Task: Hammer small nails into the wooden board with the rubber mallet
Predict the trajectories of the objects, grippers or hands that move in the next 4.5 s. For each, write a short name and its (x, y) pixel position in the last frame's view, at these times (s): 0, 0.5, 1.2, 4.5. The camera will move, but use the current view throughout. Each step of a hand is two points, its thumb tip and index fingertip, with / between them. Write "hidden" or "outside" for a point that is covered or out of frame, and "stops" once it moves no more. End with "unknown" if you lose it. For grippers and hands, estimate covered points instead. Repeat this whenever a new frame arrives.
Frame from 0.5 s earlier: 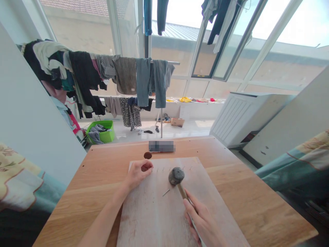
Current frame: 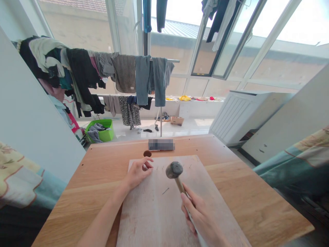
rubber mallet: (181, 188) (163, 178) (184, 188) (206, 199)
pale wooden board: (170, 201) (170, 201) (170, 201) (219, 196)
left hand: (151, 169)/(153, 164) (151, 169)/(154, 164) (171, 198)/(176, 195) (193, 215)/(195, 201)
right hand: (179, 192)/(176, 184) (162, 181)/(159, 172) (181, 193)/(179, 187) (275, 208)/(264, 197)

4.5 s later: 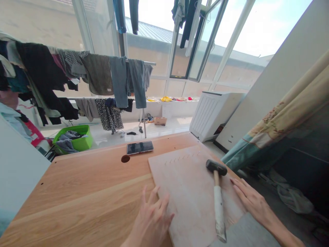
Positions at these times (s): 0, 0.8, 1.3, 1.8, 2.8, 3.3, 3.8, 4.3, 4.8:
rubber mallet: (217, 185) (217, 185) (217, 185) (217, 185) (217, 185) (217, 185) (217, 185) (190, 193) (191, 193)
pale wooden board: (194, 189) (153, 197) (153, 197) (153, 197) (120, 213) (99, 222) (148, 203) (147, 196) (147, 196)
small metal nail: hidden hidden hidden hidden (118, 181) (118, 181) (118, 181) (144, 171) (165, 164)
left hand: (170, 213)/(172, 198) (128, 176)/(130, 173) (136, 172)/(137, 171) (144, 169)/(146, 168) unknown
right hand: (236, 189)/(229, 181) (160, 160)/(159, 155) (155, 165)/(153, 160) (147, 168)/(146, 163) (174, 195)/(167, 185) (162, 216)/(157, 197) (191, 202)/(188, 197) (188, 199)/(186, 195) (189, 197)/(189, 186)

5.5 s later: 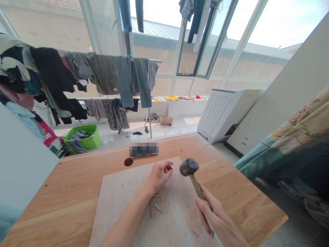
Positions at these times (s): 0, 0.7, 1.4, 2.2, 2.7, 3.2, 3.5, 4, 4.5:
rubber mallet: (198, 189) (187, 185) (192, 194) (190, 189) (178, 187) (194, 203) (194, 204) (191, 202) (171, 190)
small metal nail: (157, 196) (157, 196) (157, 196) (157, 196) (157, 196) (158, 180) (158, 171) (155, 173) (155, 173)
left hand: (171, 171)/(175, 166) (171, 171)/(175, 164) (160, 178)/(165, 178) (163, 173)/(167, 165) (162, 174)/(168, 165) (156, 200)/(160, 204) (157, 176)/(162, 175) (157, 174)/(159, 174) (152, 176)/(159, 169)
right hand: (194, 195)/(192, 183) (185, 191)/(183, 177) (189, 198)/(191, 185) (188, 195)/(188, 180) (176, 192)/(175, 180) (193, 215)/(190, 198) (194, 214)/(191, 197) (192, 212)/(189, 196) (168, 196)/(167, 183)

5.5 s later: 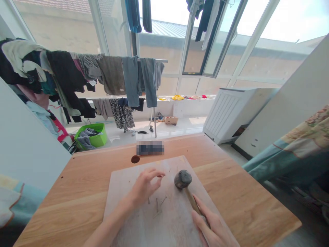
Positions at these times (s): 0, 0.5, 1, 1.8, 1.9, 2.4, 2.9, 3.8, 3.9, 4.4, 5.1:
rubber mallet: (192, 201) (190, 199) (169, 188) (189, 196) (189, 196) (186, 196) (183, 197) (168, 192) (172, 193) (176, 196) (165, 192)
small metal nail: (162, 176) (155, 173) stops
small metal nail: (163, 201) (163, 201) (163, 201) (154, 183) (153, 181) (148, 172) (148, 173) (149, 176) stops
small metal nail: (149, 200) (149, 200) (149, 200) (149, 200) (149, 200) (149, 200) (149, 200) (149, 200) (149, 200) (147, 180) (141, 175)
left hand: (160, 180)/(165, 180) (155, 174)/(158, 175) (154, 175)/(159, 168) (172, 207)/(176, 200) (167, 203)/(173, 201) (147, 173)/(151, 173) (149, 175)/(152, 172) (147, 178)/(150, 171) (146, 184)/(152, 182) (144, 183)/(149, 184) (140, 177)/(144, 172)
right hand: (192, 216)/(188, 198) (190, 208)/(188, 194) (167, 194)/(166, 181) (188, 209)/(184, 194) (188, 208)/(184, 194) (186, 205)/(184, 191) (182, 204)/(179, 191) (164, 197)/(163, 184) (169, 198)/(167, 186) (173, 202)/(172, 190) (161, 199)/(161, 185)

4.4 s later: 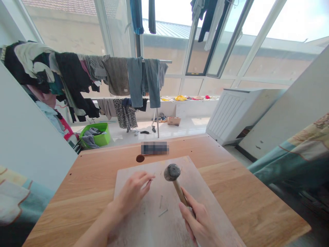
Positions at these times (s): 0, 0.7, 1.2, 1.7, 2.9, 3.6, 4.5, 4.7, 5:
rubber mallet: (181, 195) (170, 191) (161, 190) (186, 188) (164, 190) (158, 191) (181, 190) (173, 192) (164, 191)
small metal nail: (152, 178) (146, 174) (145, 175) (147, 177) stops
small metal nail: (161, 202) (161, 202) hidden hidden (141, 175) (140, 176) (141, 178) stops
small metal nail: (163, 213) (163, 213) (163, 213) (163, 213) (163, 213) hidden (145, 181) (135, 178) (135, 178)
left hand: (149, 182)/(155, 182) (145, 176)/(149, 171) (145, 177)/(148, 170) (162, 204)/(166, 201) (140, 177)/(143, 174) (141, 178)/(143, 171) (141, 185)/(147, 185) (133, 178)/(135, 179) (133, 180)/(137, 178)
right hand: (179, 201)/(177, 189) (167, 198)/(165, 185) (159, 198)/(156, 185) (183, 194)/(182, 182) (159, 196)/(158, 183) (154, 200)/(153, 186) (178, 198)/(174, 185) (169, 199)/(168, 186) (159, 199)/(158, 184)

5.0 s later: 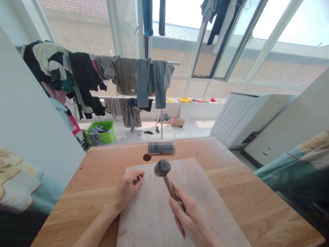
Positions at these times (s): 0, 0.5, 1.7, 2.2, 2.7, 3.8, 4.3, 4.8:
rubber mallet: (171, 190) (154, 192) (199, 206) stops
pale wooden board: (169, 204) (169, 204) (190, 203) (244, 203) (209, 202) (178, 204) stops
small metal nail: (142, 176) (140, 176) (161, 172) hidden hidden hidden hidden hidden
right hand: (168, 197)/(166, 183) (150, 200)/(148, 185) (245, 217)/(237, 204) unknown

